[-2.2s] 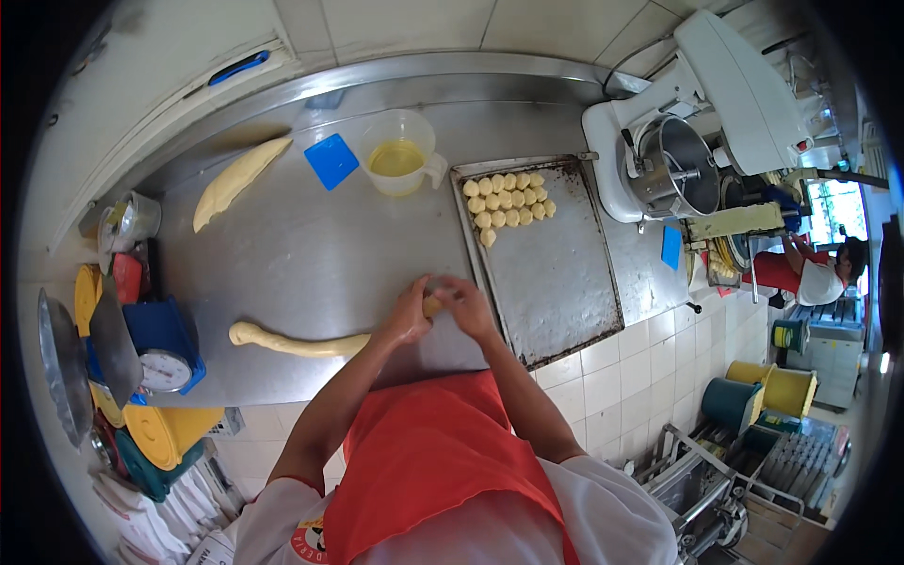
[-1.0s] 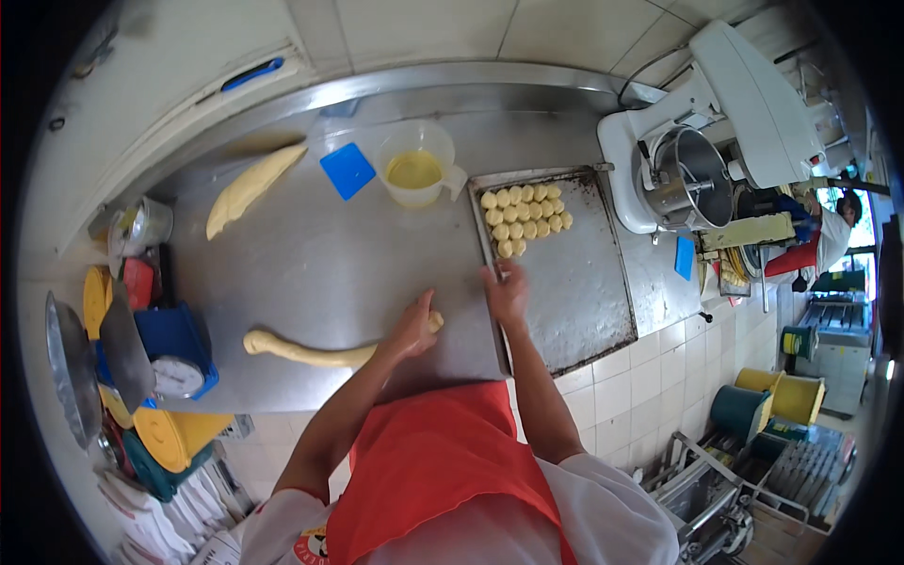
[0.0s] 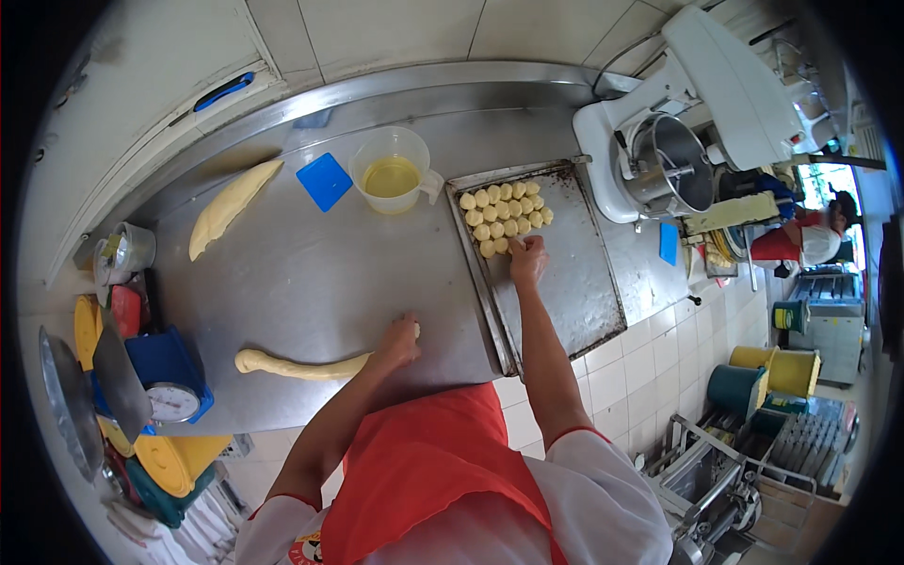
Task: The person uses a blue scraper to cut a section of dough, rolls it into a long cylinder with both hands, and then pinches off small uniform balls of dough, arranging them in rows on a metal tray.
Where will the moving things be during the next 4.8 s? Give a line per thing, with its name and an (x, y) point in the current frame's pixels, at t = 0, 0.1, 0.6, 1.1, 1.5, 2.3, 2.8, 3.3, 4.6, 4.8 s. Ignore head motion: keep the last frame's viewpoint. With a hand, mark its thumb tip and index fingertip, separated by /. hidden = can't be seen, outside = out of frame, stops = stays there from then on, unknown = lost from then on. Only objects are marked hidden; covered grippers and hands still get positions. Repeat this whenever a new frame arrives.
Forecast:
long rolled dough rope: (328, 371) (329, 370) (323, 377) (317, 373) (323, 375) (308, 379) (313, 371) (311, 375) (324, 364) (311, 374)
small dough ball: hidden hidden (422, 337) (488, 313) (526, 238) stops
small dough ball: hidden hidden hidden hidden hidden (406, 367) (544, 238) stops
left hand: (415, 346)/(412, 317) (409, 347)/(408, 311) (428, 347)/(422, 333) (404, 327)/(401, 313) (395, 346)/(387, 311) (402, 340)/(396, 338) (384, 347)/(379, 310) (398, 348)/(386, 309) (388, 346)/(383, 314) (395, 321)/(377, 290)
right hand: (517, 239)/(526, 240) (510, 237)/(525, 239) (419, 325)/(420, 319) (497, 305)/(490, 308) (520, 238)/(533, 238) (415, 350)/(418, 359) (541, 233)/(549, 238) (393, 338)/(391, 325) (546, 226)/(561, 226) (464, 237)/(477, 221)

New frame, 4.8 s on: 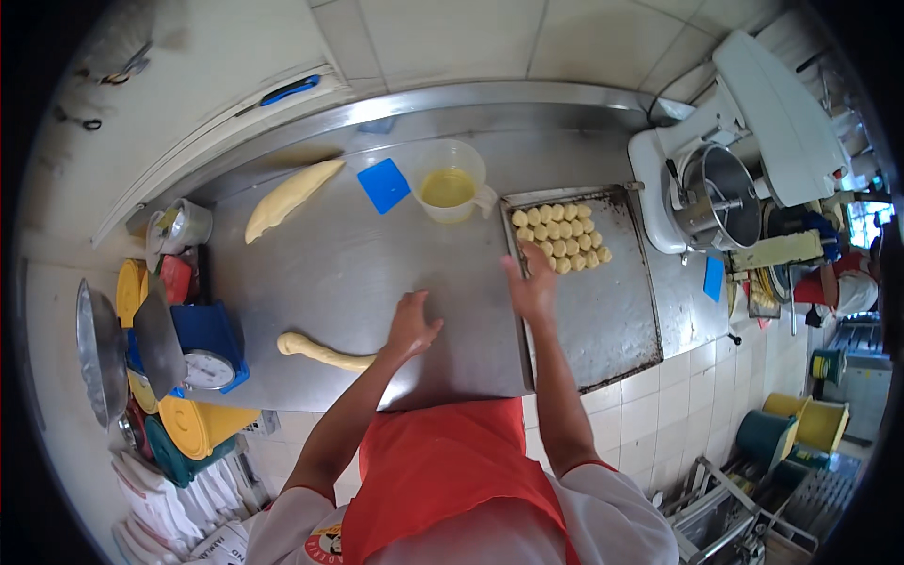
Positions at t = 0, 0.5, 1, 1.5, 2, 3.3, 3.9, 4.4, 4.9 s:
long rolled dough rope: (349, 362) (331, 366) (319, 372) (326, 358) (363, 341) (377, 345) (373, 343) (368, 349) (363, 344)
small dough ball: hidden hidden hidden hidden hidden hidden (492, 356) (535, 283) (541, 283)
left hand: (438, 324)/(425, 293) (387, 355)/(373, 337) (354, 316)/(335, 299) (363, 364)/(355, 344) (410, 363)/(402, 337) (486, 350)/(485, 339) (461, 329)/(458, 320) (441, 339)/(444, 302) (454, 339)/(452, 329)
right hand: (513, 252)/(528, 238) (458, 179)/(462, 171) (313, 339)/(314, 312) (381, 338)/(391, 329) (413, 355)/(425, 329) (483, 334)/(489, 332) (504, 352)/(499, 352) (526, 285)/(543, 278) (451, 316)/(455, 320)

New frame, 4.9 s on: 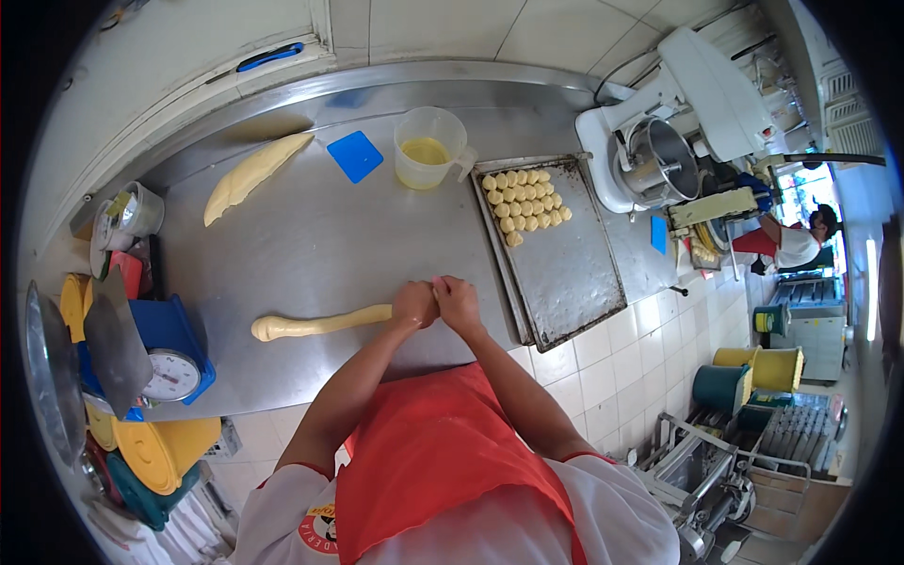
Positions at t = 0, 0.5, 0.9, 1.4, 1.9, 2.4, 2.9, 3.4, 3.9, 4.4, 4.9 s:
long rolled dough rope: (343, 321) (375, 317) (368, 326) (374, 320) (368, 324) (361, 323) (361, 321) (355, 322) stops
small dough ball: hidden (517, 289) (523, 237) stops
small dough ball: hidden hidden hidden hidden (546, 264) (540, 241) stops
small dough ball: hidden hidden hidden hidden hidden hidden hidden hidden (560, 257) (547, 236) (548, 234)
left hand: (436, 304)/(431, 297) (494, 302)/(474, 305) (459, 318)/(458, 283) (470, 312)/(465, 310) (459, 305)/(459, 281) (443, 312)/(445, 279) (445, 315)/(441, 276) (442, 304)/(438, 300) (426, 302)/(423, 287) (421, 308)/(418, 272) (433, 309)/(428, 304)
right hand: (435, 278)/(437, 283) (515, 285)/(513, 286) (511, 242)/(524, 243) (479, 286)/(479, 291) (546, 259)/(548, 258) (545, 246)/(552, 252) (509, 256)/(514, 246) (445, 280)/(447, 285) (553, 254)/(548, 255) (536, 245)/(548, 251) (435, 282)/(437, 284)

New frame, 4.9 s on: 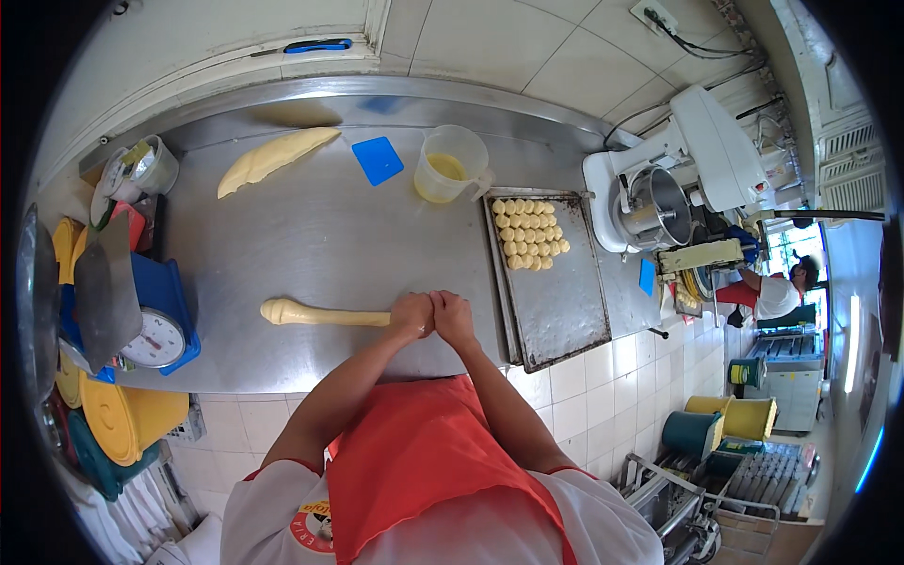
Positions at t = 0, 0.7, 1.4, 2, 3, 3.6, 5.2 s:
long rolled dough rope: (349, 318) (339, 321) (337, 317) (325, 322) (326, 315) (399, 330) (404, 330)
small dough ball: hidden hidden hidden (547, 293) (569, 262) stops
left hand: (430, 319)/(425, 313) (403, 308)/(404, 293) (414, 313)/(408, 305) (394, 311)/(387, 293) (393, 311)/(388, 305) (488, 342)/(472, 329) (451, 326)/(459, 296)
right hand: (436, 293)/(437, 295) (555, 266)/(563, 269) (411, 290)/(411, 289) (548, 291)/(544, 295) (394, 285)/(397, 291) (521, 292)/(526, 293) (505, 288)/(514, 283)

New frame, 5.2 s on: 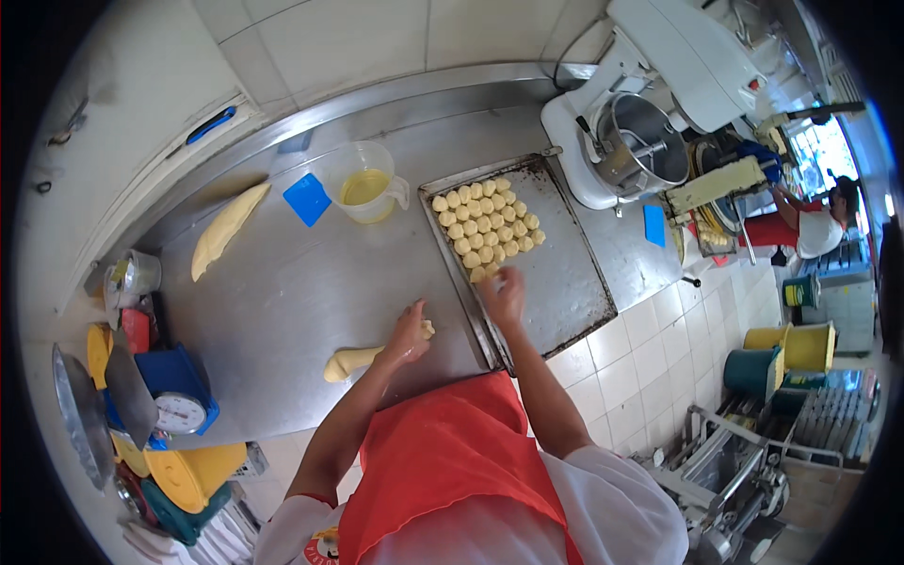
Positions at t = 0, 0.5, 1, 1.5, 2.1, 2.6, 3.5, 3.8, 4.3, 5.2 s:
long rolled dough rope: (376, 356) (387, 347) (395, 350) (377, 354) (391, 350) (410, 347) (401, 344) (417, 337) (401, 347) (407, 343)
small dough ball: hidden hidden hidden (429, 330) (515, 305) (522, 259) stops
left hand: (423, 340)/(424, 307) (438, 342)/(431, 338) (461, 339)/(458, 316) (431, 346)/(429, 325) (464, 326)/(453, 324) (449, 333)/(452, 286) (442, 336)/(441, 314) (436, 340)/(439, 301) (447, 338)/(444, 334) (428, 342)/(428, 324)
right hand: (472, 286)/(483, 276) (436, 323)/(444, 323) (510, 263)/(520, 261) (434, 323)/(431, 317) (514, 299)/(510, 301) (482, 296)/(491, 285) (538, 259)/(538, 259) (511, 267)/(525, 265) (444, 316)/(449, 319) (544, 247)/(551, 249)

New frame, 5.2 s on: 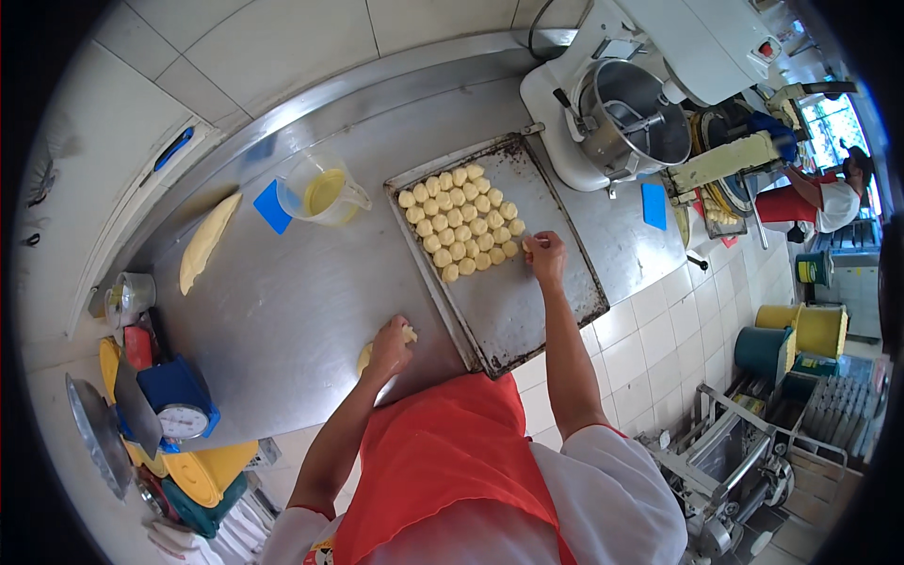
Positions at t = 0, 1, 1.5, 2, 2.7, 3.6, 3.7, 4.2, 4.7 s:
long rolled dough rope: (384, 345) (380, 349) (387, 344) (379, 345) (369, 349) (371, 337) (365, 323) (369, 338) (364, 346)
small dough ball: hidden hidden (519, 306) (527, 242) hidden (518, 243) stops
left hand: (405, 343)/(405, 324) (424, 341)/(422, 338) (416, 338)/(397, 327) (414, 357)/(400, 331) (365, 367)/(356, 340) (375, 349)/(358, 327) (357, 313)/(335, 295) (374, 366)/(347, 337) (408, 337)/(405, 335)
right hand: (526, 237)/(534, 239) (421, 321)/(430, 323) (514, 295)/(517, 297) (516, 245)/(522, 235) (390, 359)/(378, 336) (376, 353)/(369, 327) (368, 326)/(366, 299) (402, 340)/(396, 313) (400, 318)/(406, 322)

